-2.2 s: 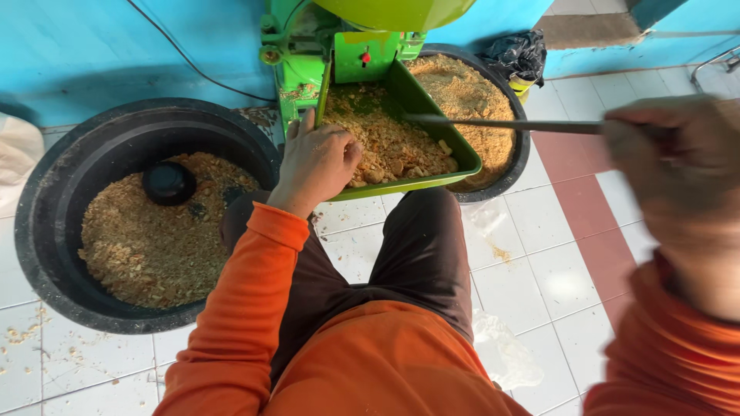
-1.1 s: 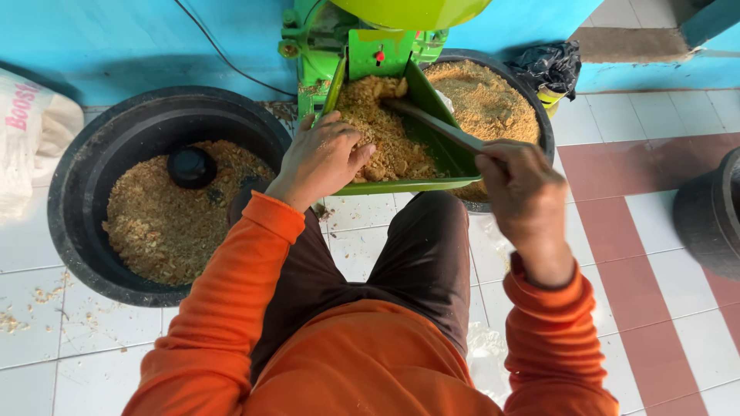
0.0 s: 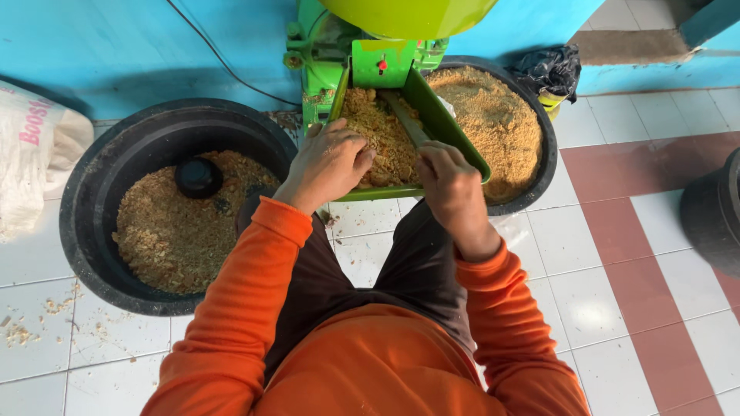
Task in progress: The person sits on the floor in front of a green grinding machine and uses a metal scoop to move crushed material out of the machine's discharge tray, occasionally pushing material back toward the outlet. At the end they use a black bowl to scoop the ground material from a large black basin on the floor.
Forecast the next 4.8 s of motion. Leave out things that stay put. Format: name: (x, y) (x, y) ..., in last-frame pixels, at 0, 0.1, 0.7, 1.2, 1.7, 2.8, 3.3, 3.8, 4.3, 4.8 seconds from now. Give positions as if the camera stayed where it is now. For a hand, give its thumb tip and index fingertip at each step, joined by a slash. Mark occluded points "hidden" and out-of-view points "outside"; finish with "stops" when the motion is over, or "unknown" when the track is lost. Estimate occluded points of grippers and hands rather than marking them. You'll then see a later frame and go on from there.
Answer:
long flat wooden spatula: (413, 127) (425, 123) (445, 134) (419, 121) (463, 129) (422, 120) (467, 127) (528, 162) (506, 137) (580, 170)
left hand: (371, 154)/(363, 150) (370, 154)/(361, 150) (373, 153)/(366, 148) (370, 154)/(365, 152) (372, 152)/(367, 152) (370, 154)/(365, 152) (371, 152)/(367, 150) (381, 159)/(371, 152) (385, 168)/(370, 157) (422, 188)/(437, 180)
right hand: (416, 158)/(419, 148) (440, 151)/(444, 141) (481, 157)/(487, 151) (442, 155)/(446, 147) (502, 146)/(505, 142) (446, 149)/(445, 145) (523, 166)/(515, 156) (615, 194)/(611, 175) (581, 136)/(567, 120) (659, 183)/(640, 170)

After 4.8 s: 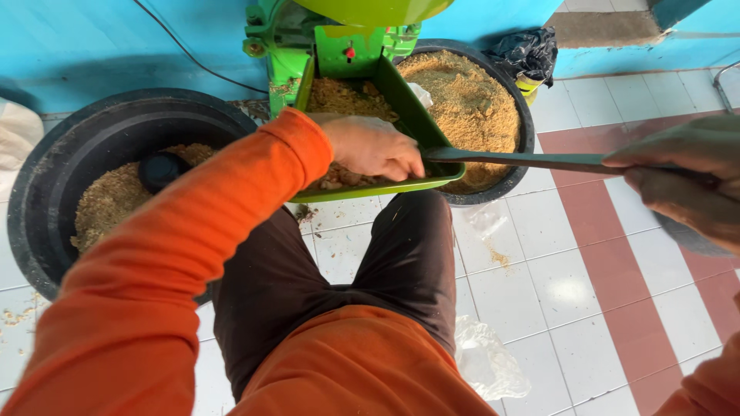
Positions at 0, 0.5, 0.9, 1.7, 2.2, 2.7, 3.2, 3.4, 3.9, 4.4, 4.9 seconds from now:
long flat wooden spatula: (555, 162) (562, 159) (558, 166) (461, 134) (404, 114) (385, 114) (462, 159) (417, 129) (398, 106) (475, 131) (504, 127)
left hand: (397, 183)/(412, 173) (392, 154)/(395, 146) (395, 149)/(398, 145) (315, 167)/(315, 159) (292, 175)/(288, 183) (293, 162)/(294, 169) (321, 135)/(324, 140) (322, 154)/(323, 159) (304, 167)/(302, 176) (376, 127)/(355, 129) (405, 114)/(370, 148)
right hand: (633, 175)/(615, 162) (622, 181)/(609, 166) (601, 189)/(592, 170) (501, 159)/(504, 148) (426, 137)/(425, 132) (398, 143)/(398, 133) (512, 197)/(513, 177) (440, 157)/(438, 148) (420, 131)/(420, 122) (543, 166)/(545, 152) (599, 186)/(610, 171)

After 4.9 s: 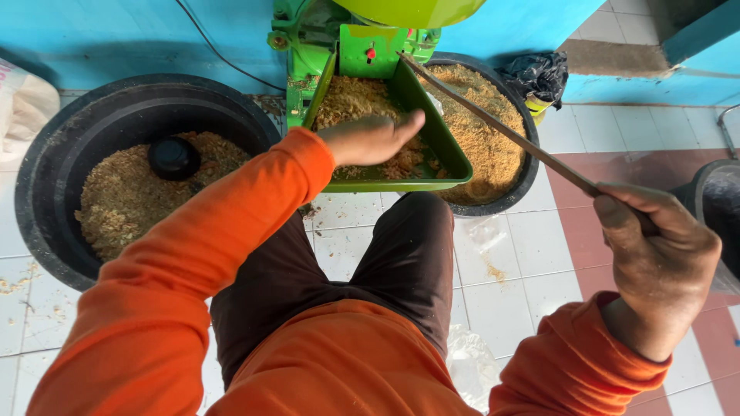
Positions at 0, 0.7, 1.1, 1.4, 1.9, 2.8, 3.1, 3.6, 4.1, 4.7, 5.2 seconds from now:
long flat wooden spatula: (515, 136) (507, 145) (492, 140) (479, 140) (465, 142) (473, 155) (476, 152) (418, 119) (436, 137) (446, 143) (426, 129)
left hand: (419, 118)/(381, 150) (459, 122)/(456, 144) (355, 147)/(308, 171) (374, 154)/(341, 161) (340, 164)/(320, 169) (392, 168)/(386, 171) (364, 155)/(363, 148) (353, 141)/(355, 136) (361, 137)/(363, 125) (378, 110)/(374, 110) (170, 233)/(155, 232)
right hand: (602, 199)/(613, 186) (604, 216)/(610, 204) (593, 211)/(594, 205) (573, 209)/(572, 202) (554, 210)/(557, 198) (553, 209)/(558, 199) (521, 191)/(531, 182) (439, 150)/(445, 144) (466, 172)/(484, 174) (485, 176)/(503, 180) (451, 150)/(463, 152)

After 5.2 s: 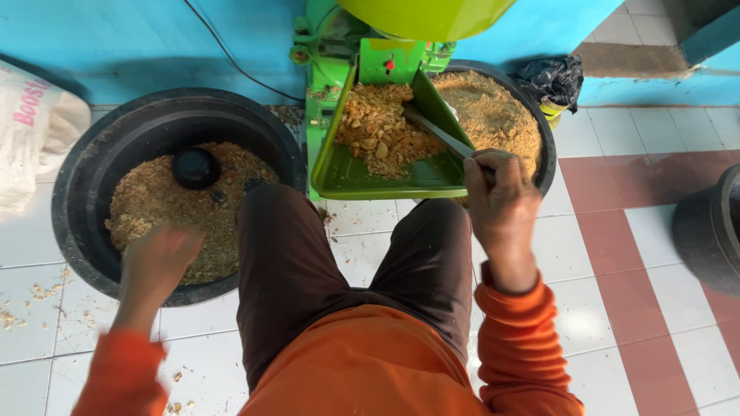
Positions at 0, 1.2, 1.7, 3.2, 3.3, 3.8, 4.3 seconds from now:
long flat wooden spatula: (446, 139) (422, 126) (486, 146) (459, 135) (482, 144) (418, 119) (437, 119)
left hand: (199, 241)/(185, 240) (336, 157)/(326, 131) (381, 154)/(378, 129) (376, 158)/(373, 132) stops
right hand: (471, 158)/(482, 160) (435, 152)/(444, 150) (547, 158)/(559, 162) (495, 155)/(507, 148) (521, 162)/(538, 160) (426, 144)/(432, 138) (465, 138)/(469, 132)

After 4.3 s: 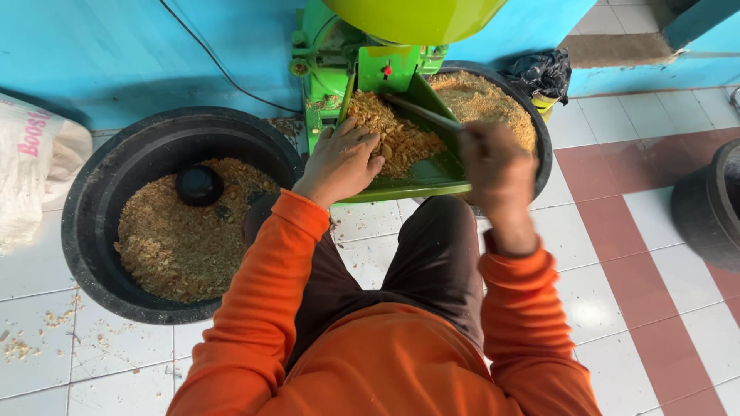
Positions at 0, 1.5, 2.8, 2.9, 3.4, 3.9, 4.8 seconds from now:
long flat wooden spatula: (436, 118) (429, 116) (545, 166) (523, 165) (448, 129) (435, 125) (505, 163)
right hand: (464, 134)/(468, 128) (451, 137)/(457, 130) (606, 163)/(621, 162) (568, 164)/(584, 164) (479, 141)/(485, 138) (463, 144)/(469, 142) (546, 170)/(563, 165)

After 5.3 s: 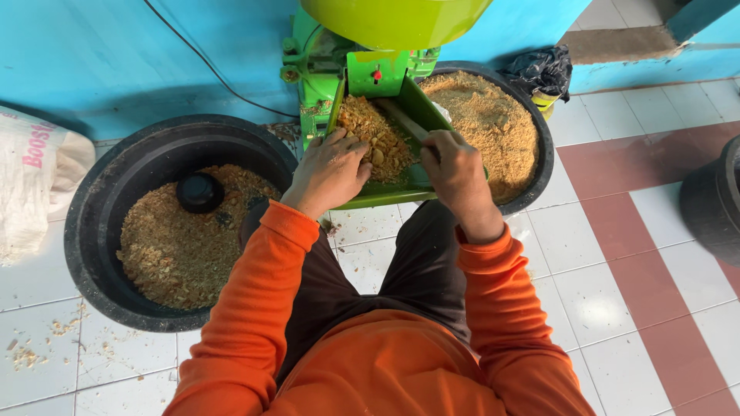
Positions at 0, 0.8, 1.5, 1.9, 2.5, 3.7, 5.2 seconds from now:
long flat wooden spatula: (412, 126) (411, 123) (466, 159) (462, 156) (456, 158) (401, 124) (438, 131)
left hand: (366, 167)/(361, 151) (366, 167)/(362, 151) (365, 165)/(361, 153) (363, 165)/(358, 158) (356, 162)/(353, 153) (358, 152)/(352, 151) (339, 89)/(366, 97)
right hand: (425, 147)/(427, 145) (422, 141)/(423, 136) (528, 192)/(529, 182) (519, 188)/(518, 185) (510, 192)/(522, 193) (480, 139)/(488, 125) (391, 135)/(380, 100)

